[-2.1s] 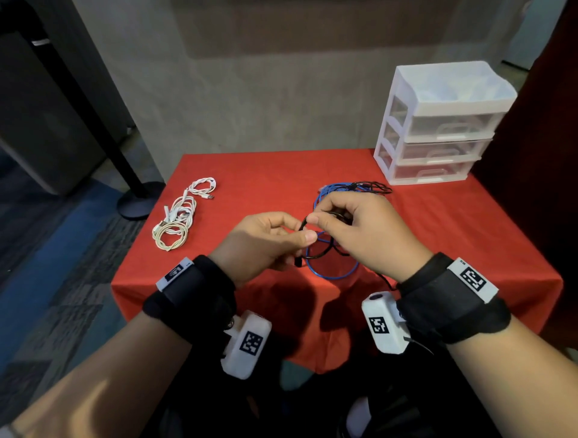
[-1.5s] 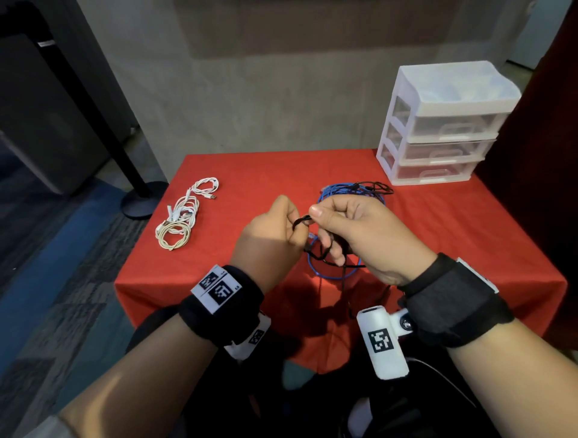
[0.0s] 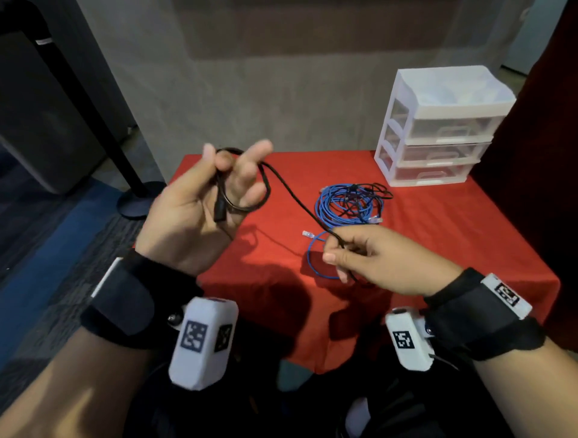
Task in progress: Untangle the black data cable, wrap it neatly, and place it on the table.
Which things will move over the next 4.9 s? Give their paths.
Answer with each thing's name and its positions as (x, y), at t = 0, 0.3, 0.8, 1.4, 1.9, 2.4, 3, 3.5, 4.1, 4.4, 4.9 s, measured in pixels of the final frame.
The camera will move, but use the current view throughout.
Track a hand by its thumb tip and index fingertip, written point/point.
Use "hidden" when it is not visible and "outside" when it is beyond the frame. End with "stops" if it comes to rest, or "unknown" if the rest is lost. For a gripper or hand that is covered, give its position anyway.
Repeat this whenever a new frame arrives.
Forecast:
black data cable: (253, 181) (269, 212) (309, 215) (261, 193) (327, 234) (249, 173) (317, 224) (265, 176) (311, 219) (320, 247) (321, 233)
left hand: (218, 149)/(228, 169) (248, 163)/(262, 177) (298, 205)/(311, 225) (244, 168)/(258, 168) (316, 235)/(329, 254) (229, 141)/(236, 151) (306, 219)/(315, 250) (232, 150)/(235, 161) (312, 216)/(307, 224) (313, 224)/(311, 253) (300, 218)/(313, 224)
right hand: (324, 257)/(335, 266) (306, 274)/(315, 286) (329, 214)/(336, 221) (322, 255)/(313, 254) (343, 213)/(339, 209) (339, 223)/(344, 231) (331, 213)/(340, 217) (322, 239)/(331, 255) (324, 233)/(320, 247) (321, 224)/(316, 220) (331, 196)/(335, 227)

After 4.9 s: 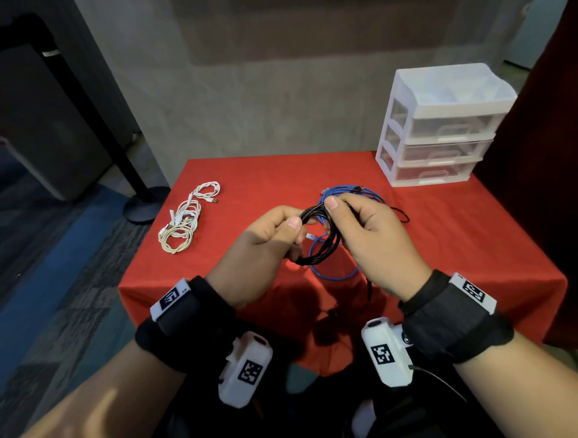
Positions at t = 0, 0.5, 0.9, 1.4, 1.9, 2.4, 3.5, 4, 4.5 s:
black data cable: (319, 236) (255, 217) (289, 223) (310, 226) (311, 227) (313, 227) (271, 211) (281, 211) (306, 229)
left hand: (297, 221)/(311, 226) (230, 198)/(240, 199) (266, 214)/(274, 204) (290, 209)/(299, 208) (291, 208)/(301, 211) (297, 213)/(307, 216) (254, 192)/(262, 192) (267, 196)/(275, 190) (284, 206)/(300, 206)
right hand: (328, 198)/(332, 229) (349, 241)/(344, 254) (336, 213)/(335, 223) (324, 205)/(307, 211) (321, 245)/(309, 214) (308, 237)/(304, 224) (329, 243)/(331, 248) (316, 232)/(311, 234) (300, 251)/(293, 254)

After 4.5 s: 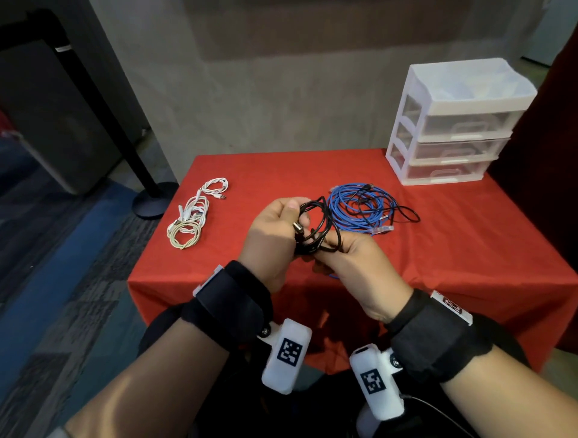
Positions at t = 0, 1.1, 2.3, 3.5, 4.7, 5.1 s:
black data cable: (315, 228) (308, 250) (307, 262) (311, 238) (309, 226) (313, 222)
left hand: (293, 203)/(310, 204) (294, 216)/(314, 226) (298, 222)/(322, 237) (289, 206)/(306, 209) (281, 192)/(299, 195) (326, 227)/(317, 201)
right hand: (309, 249)/(302, 252) (351, 172)/(347, 174) (339, 184)/(342, 194) (314, 254)/(315, 251) (324, 234)/(330, 235) (334, 236)/(338, 239)

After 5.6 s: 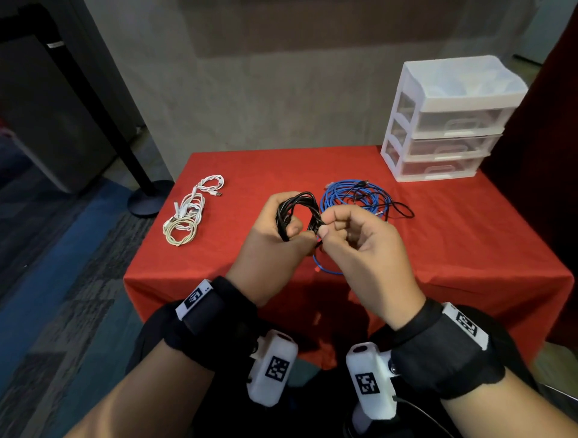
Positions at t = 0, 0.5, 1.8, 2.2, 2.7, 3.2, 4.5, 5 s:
black data cable: (300, 215) (300, 225) (305, 238) (310, 239) (298, 240) (302, 235) (312, 233) (285, 223)
left hand: (315, 233)/(308, 201) (311, 240)/(312, 209) (296, 204)/(316, 221) (305, 199)/(310, 228) (284, 195)/(306, 232) (281, 233)/(293, 233) (305, 241)/(306, 245) (285, 228)/(284, 229)
right hand: (322, 231)/(319, 226) (327, 227)/(337, 204) (311, 225)/(323, 217) (313, 229)/(313, 235) (320, 211)/(307, 227) (316, 214)/(306, 227) (320, 207)/(308, 221) (294, 257)/(299, 235)

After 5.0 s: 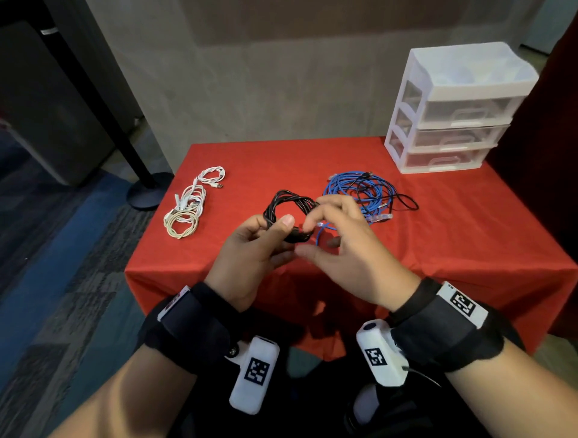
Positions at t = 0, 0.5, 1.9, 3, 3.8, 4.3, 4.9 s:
black data cable: (290, 215) (293, 212) (280, 188) (302, 206) (279, 228) (225, 217) (219, 217)
left hand: (290, 220)/(289, 221) (294, 215)/(294, 222) (292, 202)/(295, 201) (292, 229)/(299, 218) (267, 233)/(267, 235) (219, 212)/(208, 216) (332, 236)/(333, 232)
right hand: (298, 250)/(303, 227) (310, 229)/(312, 231) (304, 216)/(316, 235) (317, 208)/(312, 222) (302, 233)/(304, 220) (333, 265)/(338, 251) (377, 194)/(386, 199)

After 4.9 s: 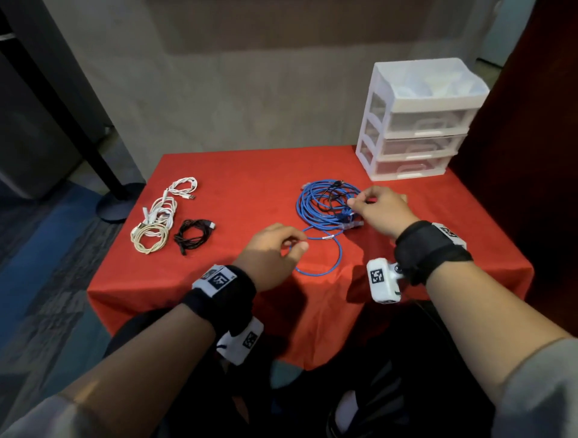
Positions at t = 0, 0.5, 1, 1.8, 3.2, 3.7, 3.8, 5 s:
thin black data cable: (338, 199) (344, 194) (358, 78) (385, 93) (272, 87) (279, 137) (280, 139) (288, 146)
left hand: (303, 246)/(305, 241) (334, 207)/(330, 181) (311, 150)/(312, 160) (253, 191)/(271, 200) (257, 120)/(264, 129) (279, 158)/(284, 171) (282, 162)/(283, 177) (291, 175)/(294, 174)
right hand: (347, 203)/(356, 207) (353, 198)/(347, 202) (400, 66)/(363, 57) (381, 87)/(375, 79) (316, 128)/(313, 139) (285, 169)/(290, 164) (285, 172)/(291, 156) (300, 160)/(299, 163)

